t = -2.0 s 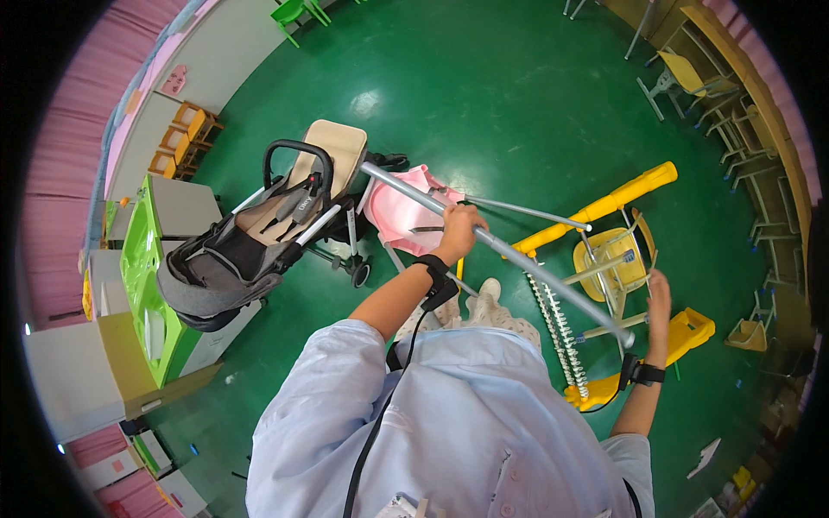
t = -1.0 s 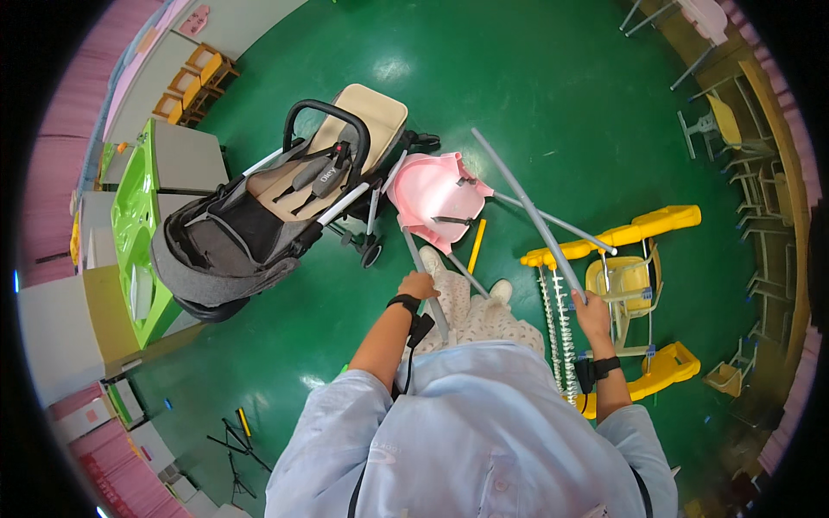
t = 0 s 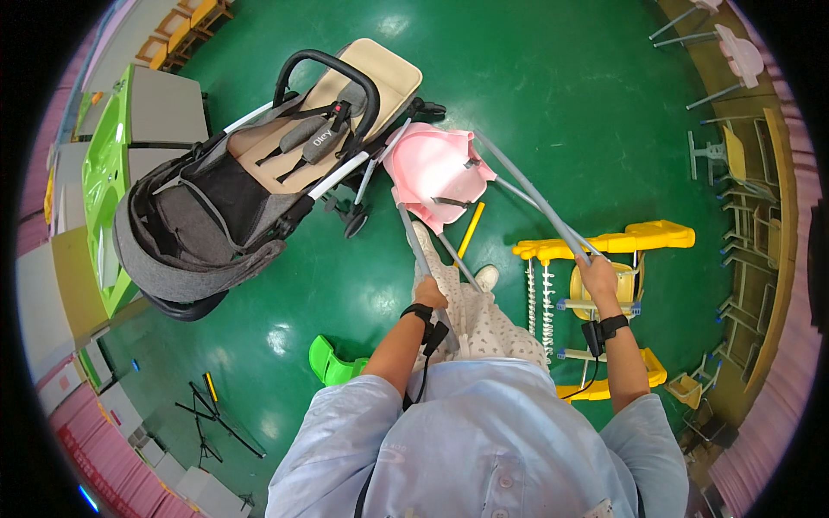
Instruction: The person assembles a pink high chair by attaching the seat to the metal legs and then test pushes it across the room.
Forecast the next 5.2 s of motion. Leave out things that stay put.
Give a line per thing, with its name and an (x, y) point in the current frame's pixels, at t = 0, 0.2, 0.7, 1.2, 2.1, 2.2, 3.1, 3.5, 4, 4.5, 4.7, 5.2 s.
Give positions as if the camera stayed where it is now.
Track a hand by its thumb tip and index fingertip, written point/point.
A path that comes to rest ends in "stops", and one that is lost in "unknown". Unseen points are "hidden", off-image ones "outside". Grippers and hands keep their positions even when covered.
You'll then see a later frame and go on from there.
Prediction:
pink high chair: (434, 172) (434, 170) (435, 172) (433, 171) (420, 168) (418, 169) (420, 185) (417, 179) (426, 176) (449, 182) (452, 184) (472, 177)
gray metal chair leg: (536, 197) (541, 204) (537, 192) (536, 190) (532, 167) (534, 162) (538, 176) (542, 179) (555, 191) (565, 202) (555, 199) (569, 167)
left hand: (446, 303)/(425, 276) (445, 303)/(428, 280) (447, 304)/(430, 283) (447, 302)/(428, 281) (445, 291)/(426, 271) (445, 294)/(428, 276) (419, 286)/(413, 270) (440, 286)/(414, 260) (429, 284)/(412, 260) (428, 297)/(426, 300) (423, 316)/(417, 317) (430, 312)/(420, 318)
right hand: (579, 257)/(590, 269) (581, 260)/(591, 271) (585, 253)/(597, 261) (584, 249)/(598, 250) (585, 201)/(603, 204) (590, 196)/(598, 196) (613, 219)/(610, 206) (615, 240)/(618, 220) (623, 259)/(627, 240) (609, 266)/(611, 246) (604, 258)/(606, 236) (616, 206)/(618, 194)

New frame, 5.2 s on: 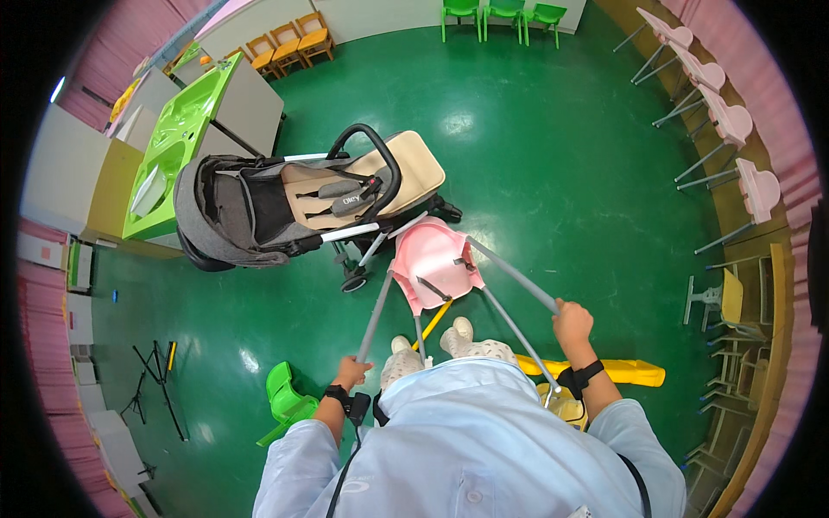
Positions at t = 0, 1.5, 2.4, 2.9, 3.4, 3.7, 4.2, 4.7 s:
pink high chair: (433, 263) (429, 257) (417, 249) (417, 270) (430, 283) (420, 259) (423, 260) (409, 281)
gray metal chair leg: (519, 278) (515, 271) (501, 257) (509, 263) (525, 290) (511, 275) (512, 281) (505, 292)
left hand: (372, 362)/(364, 364) (372, 383)/(364, 376) (372, 382)/(366, 376) (391, 376)/(386, 374) (387, 385)/(384, 384) (397, 390)/(391, 400) (407, 387)/(405, 403) (401, 404)/(399, 414)
right hand: (553, 320)/(558, 310) (552, 303)/(555, 292) (547, 294)/(549, 296) (548, 293)/(559, 300) (547, 292)/(555, 299) (541, 313)/(551, 316) (545, 319)/(553, 324) (545, 336)/(556, 332)

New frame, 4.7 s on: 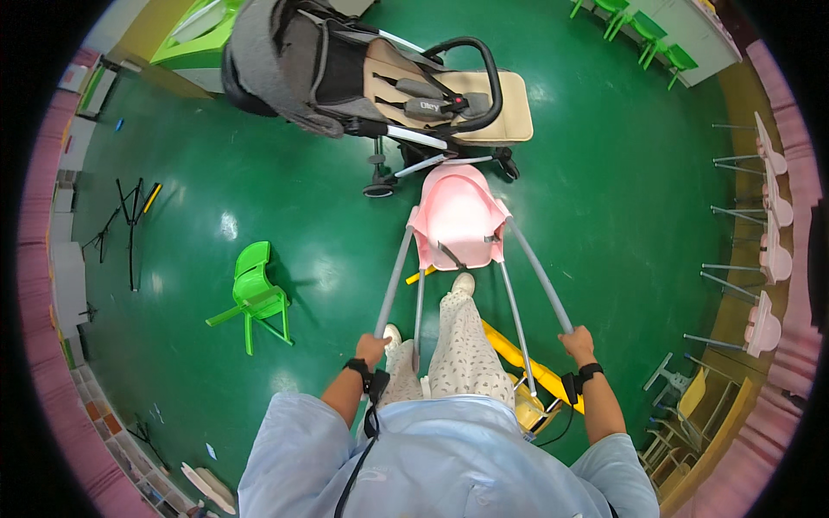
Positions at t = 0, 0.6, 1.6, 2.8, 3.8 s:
pink high chair: (459, 219) (431, 255) (680, 190) (684, 196) (661, 226)
gray metal chair leg: (544, 278) (531, 330) (675, 313) (671, 265) (617, 274)
left hand: (390, 344)/(381, 353) (355, 376)/(347, 383) (517, 202)/(489, 202) (631, 147)/(621, 138) (606, 141)/(598, 134)
right hand: (563, 339)/(572, 341) (542, 399)/(552, 404) (639, 370)/(637, 382) (659, 285)/(653, 299) (596, 269)/(589, 277)

